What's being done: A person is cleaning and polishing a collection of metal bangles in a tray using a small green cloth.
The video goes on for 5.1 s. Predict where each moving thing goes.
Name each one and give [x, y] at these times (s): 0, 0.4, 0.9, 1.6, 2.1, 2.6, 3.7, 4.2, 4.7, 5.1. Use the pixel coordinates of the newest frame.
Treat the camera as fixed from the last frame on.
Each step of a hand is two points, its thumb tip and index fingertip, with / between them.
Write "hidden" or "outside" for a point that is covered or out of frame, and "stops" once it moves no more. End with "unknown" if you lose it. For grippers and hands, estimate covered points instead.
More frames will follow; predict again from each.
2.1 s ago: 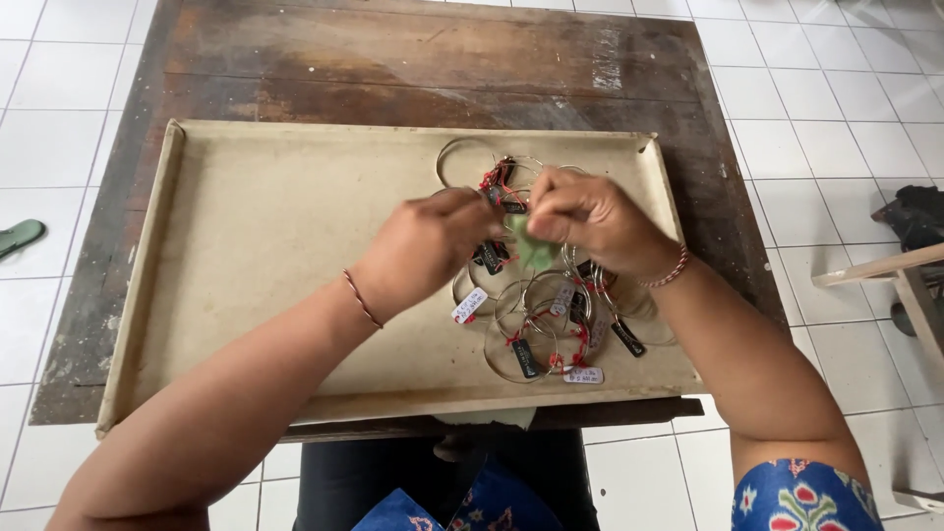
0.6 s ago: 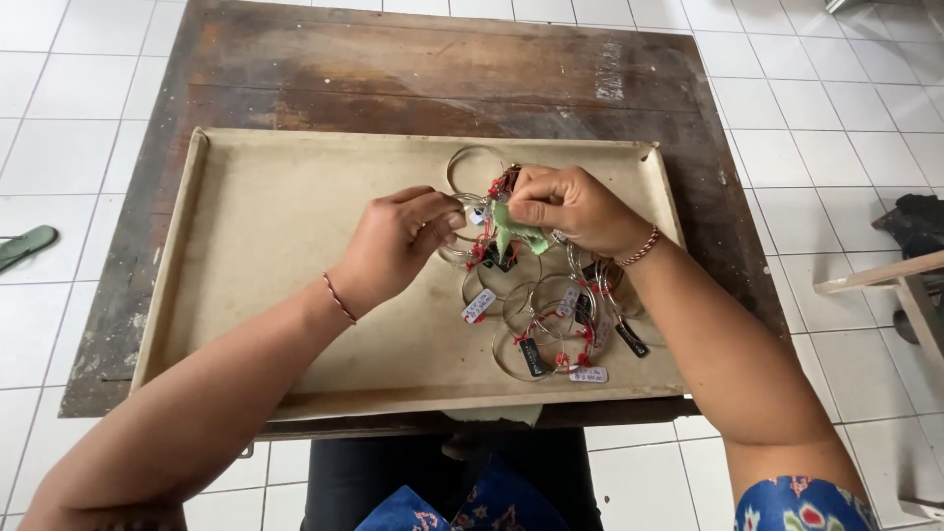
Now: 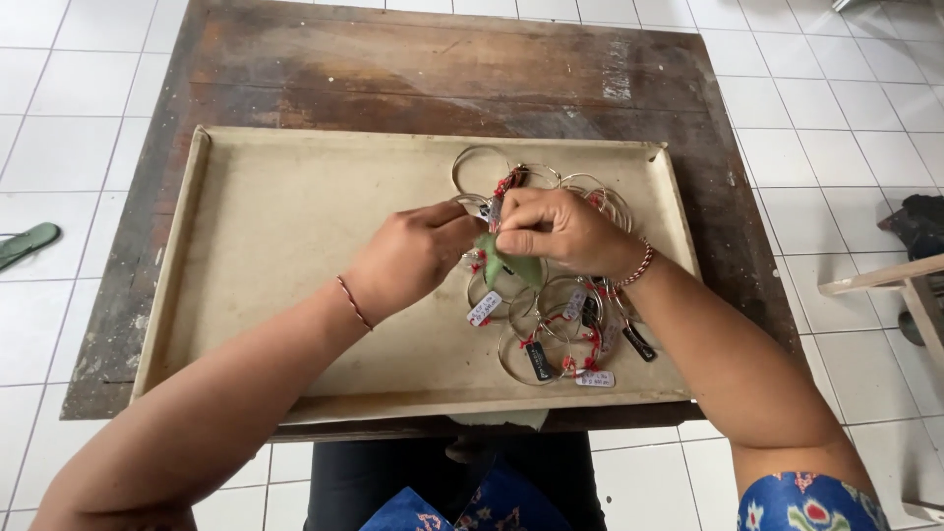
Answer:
small green polishing cloth: [509, 263] [509, 250] [581, 221] [560, 228] [586, 201] [613, 184] [527, 224] [470, 339] [516, 356] [512, 354]
beige rectangular tray: [425, 270] [425, 270] [433, 274] [456, 261] [474, 267] stops
thin silver bangle with tags: [479, 224] [476, 225] [489, 240] [489, 240] [489, 240] [488, 229] [427, 222] stops
pile of tagged metal bangles: [558, 292] [558, 292] [558, 292] [558, 292] [558, 292] [575, 268] [567, 289] [572, 283] stops
left hand: [468, 237]/[475, 236] [468, 231]/[472, 228] [272, 188]/[265, 154] [220, 199]/[257, 184] [392, 252]/[407, 200] [496, 298]/[517, 258] [537, 365]/[533, 337] unknown
right hand: [498, 237]/[505, 257] [501, 230]/[505, 248] [584, 210]/[583, 211] [564, 225]/[564, 228] [592, 180]/[590, 192] [613, 161]/[604, 169] [523, 201]/[528, 217] [477, 339]/[494, 341] [491, 377]/[503, 377] [492, 366]/[502, 374]

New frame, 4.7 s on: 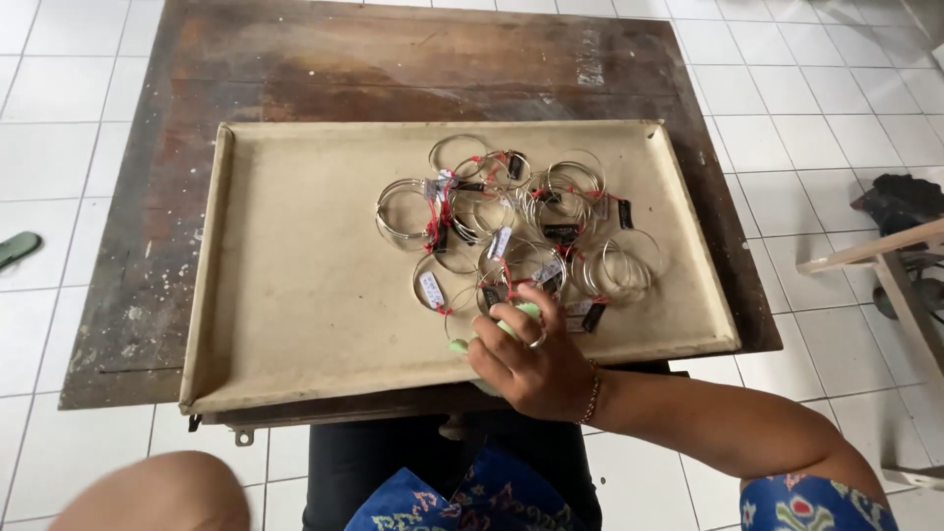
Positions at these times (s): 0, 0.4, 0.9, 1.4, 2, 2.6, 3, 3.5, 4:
small green polishing cloth: [494, 329] [490, 326] [476, 339] [499, 226] [499, 243] [511, 231] [503, 240] [513, 239] [507, 259]
left hand: [375, 516]/outside [357, 355]/[375, 363] [382, 325]/[397, 337] [455, 209]/[472, 207] [477, 211]/[487, 203] [465, 206]/[475, 215] [474, 224]/[477, 224] [480, 223]/[473, 236] [492, 237]/[477, 245]
right hand: [471, 349]/[483, 350] [471, 337]/[481, 345] [463, 343]/[475, 343] [505, 205]/[510, 224] [493, 224]/[505, 240] [516, 206]/[526, 224] [507, 221]/[519, 235] [519, 225]/[525, 241] [503, 242]/[511, 256]

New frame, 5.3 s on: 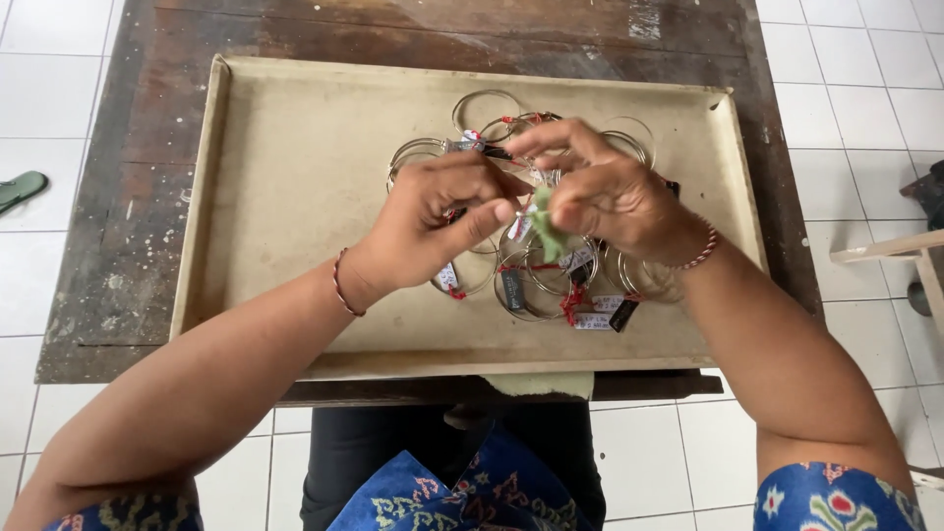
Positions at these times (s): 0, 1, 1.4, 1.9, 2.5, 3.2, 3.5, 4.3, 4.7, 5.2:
small green polishing cloth: [546, 224] [544, 241] [541, 247] [546, 232] [545, 226] [538, 254] [536, 249] [541, 253] [538, 246] [572, 161]
left hand: [512, 205]/[497, 224] [516, 213]/[497, 230] [517, 220]/[499, 233] [508, 210]/[504, 221] [507, 202]/[501, 225] [514, 222]/[506, 241] [523, 221]/[519, 236] [522, 225]/[514, 244] [521, 214]/[505, 237] [487, 188]/[488, 226]
right hand: [548, 214]/[560, 233] [539, 222]/[554, 242] [536, 227]/[554, 245] [537, 212]/[550, 231] [547, 215]/[559, 233] [527, 232]/[545, 252] [525, 231]/[549, 251] [528, 230]/[547, 251] [529, 225]/[544, 247] [595, 134]/[587, 139]

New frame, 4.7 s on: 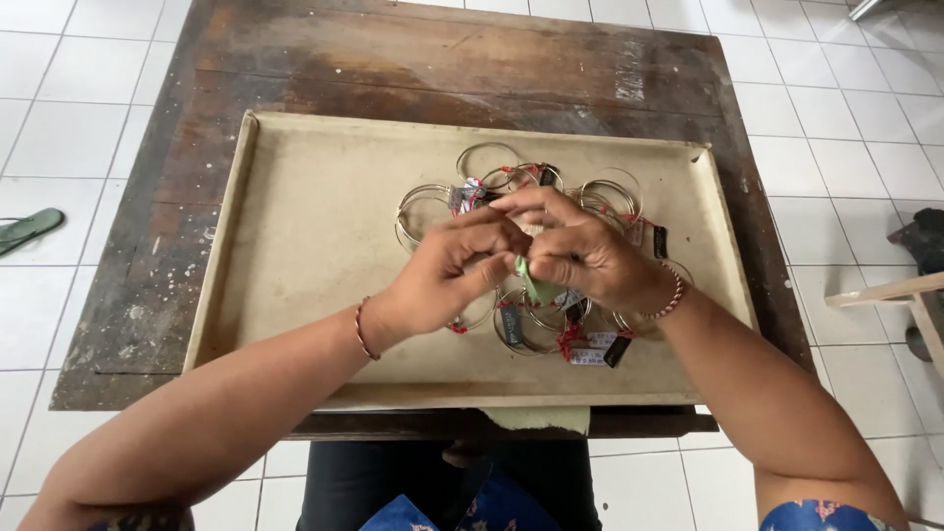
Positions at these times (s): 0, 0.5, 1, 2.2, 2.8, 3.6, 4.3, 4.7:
small green polishing cloth: [537, 285] [568, 208] [554, 215] [539, 221] [560, 205] [540, 209] [541, 242] [545, 266]
silver bangle with white tag: [519, 257] [519, 239] [523, 243] [519, 251] [518, 254] [521, 256] [510, 232] [514, 247]
left hand: [521, 255]/[506, 276] [491, 232]/[491, 265] [498, 234]/[500, 270] [510, 258]/[501, 271] [511, 265]/[502, 276] [506, 242]/[501, 272] [499, 232]/[511, 242] [500, 248]/[510, 250]
right hand: [528, 265]/[542, 286] [588, 185]/[581, 189] [589, 191]/[563, 186] [571, 218]/[567, 201] [602, 186]/[596, 177] [595, 206]/[591, 197] [556, 226]/[552, 236] [555, 242]/[561, 255]

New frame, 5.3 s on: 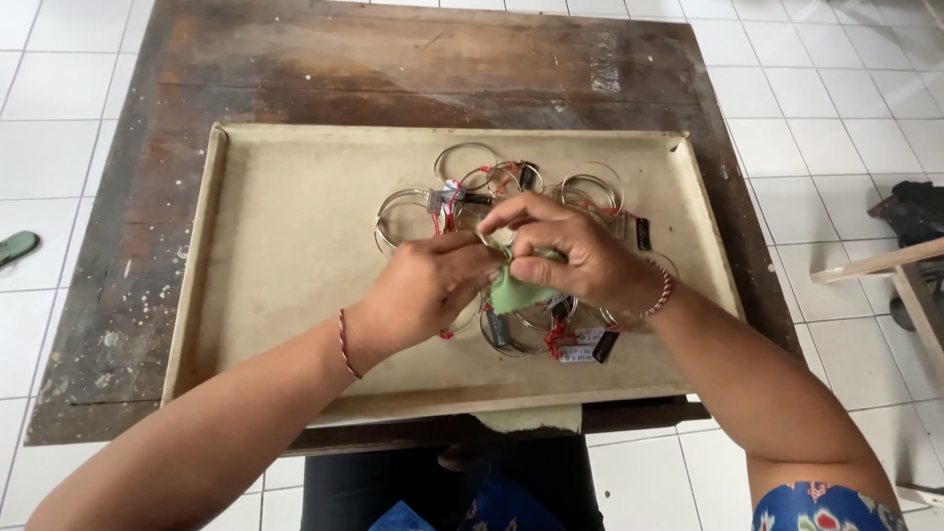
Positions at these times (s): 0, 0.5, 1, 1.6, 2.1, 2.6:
small green polishing cloth: [516, 289] [528, 274] stops
left hand: [493, 274]/[499, 267] [486, 258]/[494, 256] [486, 256]/[494, 253] [490, 259]/[498, 260] [487, 258]/[498, 261] [478, 247]/[494, 249]
right hand: [511, 264]/[525, 279] [530, 248]/[543, 263] [519, 250]/[533, 266] [521, 253]/[538, 267] [531, 255]/[545, 268] [526, 247]/[535, 264]

